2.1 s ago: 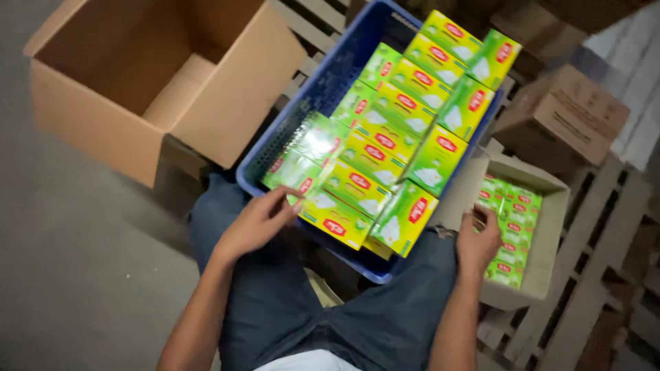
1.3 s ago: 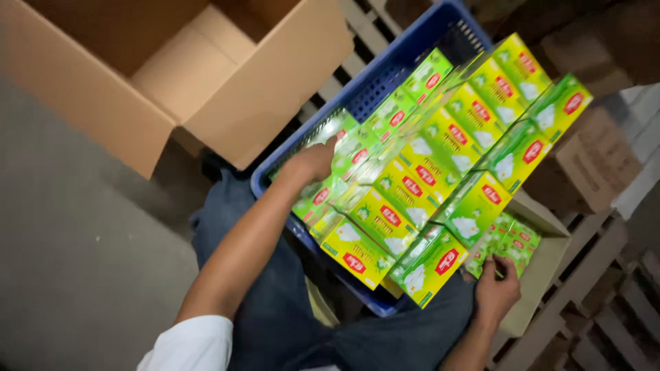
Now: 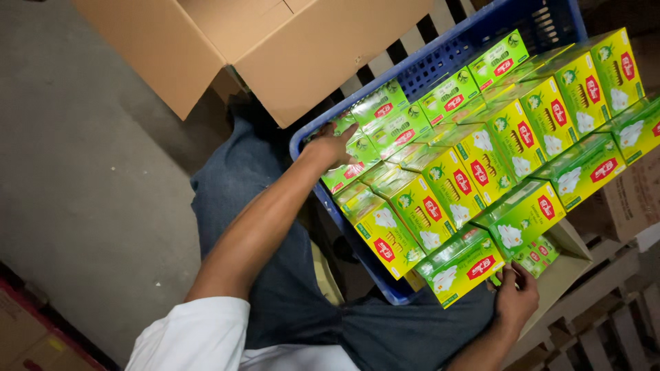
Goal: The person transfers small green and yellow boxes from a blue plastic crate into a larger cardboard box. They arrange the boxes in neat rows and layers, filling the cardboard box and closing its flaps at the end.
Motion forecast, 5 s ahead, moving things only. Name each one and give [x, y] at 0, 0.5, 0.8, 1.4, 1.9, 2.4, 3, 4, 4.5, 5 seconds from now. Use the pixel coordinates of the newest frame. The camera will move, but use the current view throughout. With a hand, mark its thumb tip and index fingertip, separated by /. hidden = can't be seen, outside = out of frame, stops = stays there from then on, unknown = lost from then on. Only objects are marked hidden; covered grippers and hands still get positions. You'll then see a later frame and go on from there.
small green tea box: [349, 167] [349, 167] [349, 167] [353, 162] [346, 148] [353, 150] [643, 274] [528, 303] [555, 275] [568, 261]
left hand: [357, 164]/[355, 123] [351, 155]/[376, 128] [365, 172]/[353, 123] [366, 183]/[360, 123] [354, 178]/[330, 124] [361, 172]/[347, 132] [515, 242]/[622, 201] [499, 291]/[535, 286] [517, 283]/[533, 251] [493, 253]/[508, 240]
right hand: [509, 268]/[511, 263] [509, 271]/[511, 262] [507, 270]/[510, 262] [504, 269]/[509, 261] [502, 269]/[506, 261] [502, 267]/[505, 259] [526, 294]/[538, 286] [483, 299]/[510, 287] [533, 287]/[553, 266] [551, 280]/[571, 257]

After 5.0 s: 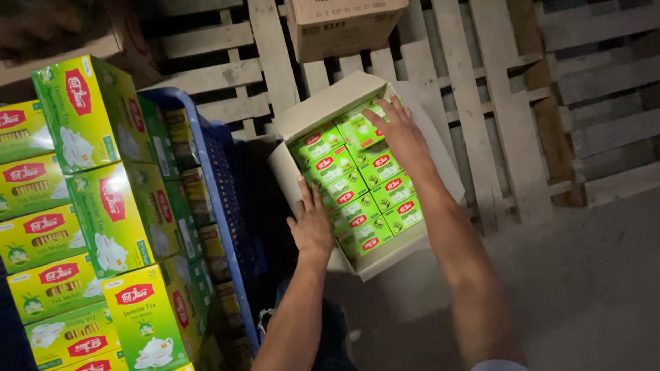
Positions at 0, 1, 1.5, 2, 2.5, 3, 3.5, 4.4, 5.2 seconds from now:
small green tea box: [364, 124] [366, 113] stops
small green tea box: [83, 348] [83, 348] [83, 348] [83, 348] [83, 348] [83, 348] [83, 348] [87, 345] outside
left hand: [316, 218]/[314, 187] [318, 219]/[311, 190] [331, 222]/[312, 189] [325, 218]/[313, 191] [335, 361]/[327, 323] outside [128, 336]/[89, 334] [108, 329]/[103, 336] outside/[96, 354]
right hand: [393, 139]/[365, 113] [352, 146]/[387, 122] [346, 139]/[377, 127] [358, 158]/[370, 136] [332, 230]/[326, 227] [279, 291]/[277, 281] [309, 260]/[309, 253] [331, 242]/[332, 241] [329, 242]/[331, 238]

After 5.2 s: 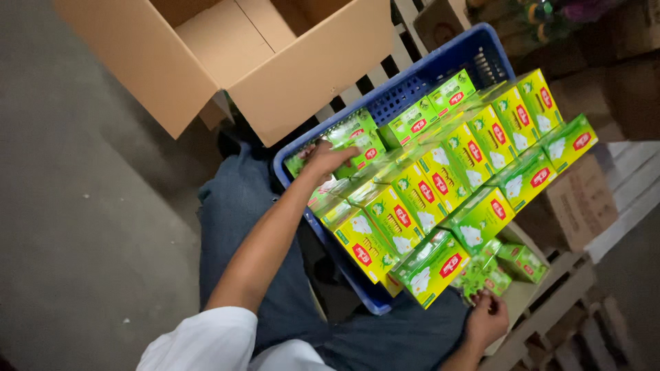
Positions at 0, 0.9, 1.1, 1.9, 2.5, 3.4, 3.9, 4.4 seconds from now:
small green tea box: [362, 153] [483, 200] [545, 264] [494, 306] [519, 282] [512, 278] [517, 282] [518, 278]
left hand: [361, 151]/[336, 149] [481, 226]/[455, 176] [549, 286]/[528, 214] [502, 316]/[500, 272] [461, 307]/[478, 276] [449, 306]/[470, 280] [460, 314]/[481, 285] [446, 299]/[461, 283]
right hand: [485, 291]/[484, 290] [520, 293]/[527, 286] [536, 315]/[590, 312] [478, 319]/[511, 302] [511, 293]/[533, 278] [511, 291]/[531, 272] [508, 290]/[524, 264] [481, 309]/[491, 306]

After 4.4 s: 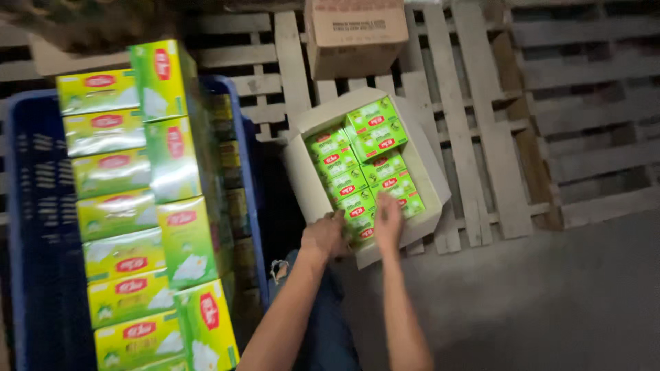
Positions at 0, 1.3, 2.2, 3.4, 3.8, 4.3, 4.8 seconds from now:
small green tea box: [103, 215] [103, 215] [103, 201] [294, 251] [345, 232] [377, 202] [394, 160]
left hand: [345, 242]/[345, 211] [119, 245]/[109, 223] [138, 209]/[95, 200] [277, 282]/[259, 235] [331, 247]/[335, 208] [374, 236]/[352, 190] [373, 244]/[361, 201]
right hand: [379, 205]/[381, 193] [303, 233]/[304, 219] [316, 220]/[319, 208] [331, 267]/[345, 233] [351, 255]/[337, 212] [382, 222]/[374, 187] [405, 178]/[377, 152]

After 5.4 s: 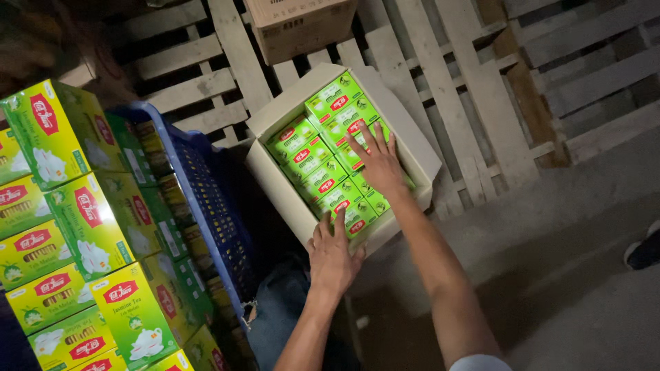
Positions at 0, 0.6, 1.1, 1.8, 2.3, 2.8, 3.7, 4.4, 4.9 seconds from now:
small green tea box: [16, 231] [16, 231] [16, 231] [16, 231] [16, 231] [16, 231] [18, 229] [47, 209] [1, 267]
left hand: [364, 250]/[342, 209] [363, 249]/[341, 208] [365, 249]/[342, 212] [364, 253]/[342, 213] [358, 293]/[353, 261] outside [38, 257]/[21, 239] [90, 218]/[35, 228] [52, 279]/outside
right hand: [367, 165]/[346, 135] [347, 172]/[340, 136] [337, 166]/[363, 128] [338, 168]/[392, 143] [350, 201]/[345, 196] [262, 260]/[256, 250] [328, 211]/[331, 200] unknown

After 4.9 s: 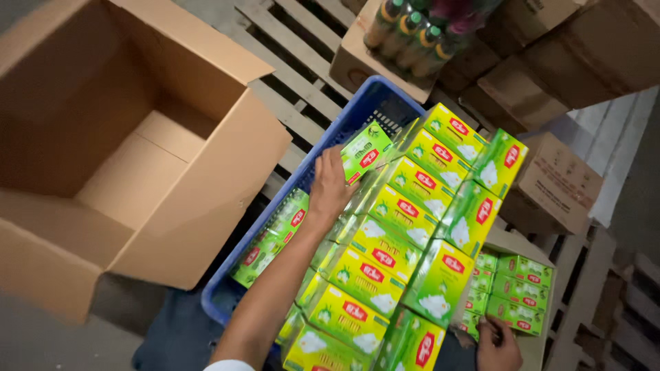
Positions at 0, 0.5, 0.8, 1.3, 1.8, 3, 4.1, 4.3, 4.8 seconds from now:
small green tea box: [363, 153] [407, 227] [518, 347] outside outside [516, 345] [515, 345] [513, 342] [518, 345]
left hand: [359, 182]/[343, 149] [407, 267]/[370, 218] outside/[478, 309] outside outside outside/[486, 360] outside/[483, 369] outside/[482, 370] outside/[463, 358]
right hand: [482, 319]/[487, 319] [471, 320]/[469, 315] [474, 345]/[473, 337] outside outside [514, 359]/[514, 328] [491, 334]/[525, 331] [490, 333]/[525, 331] [491, 354]/outside

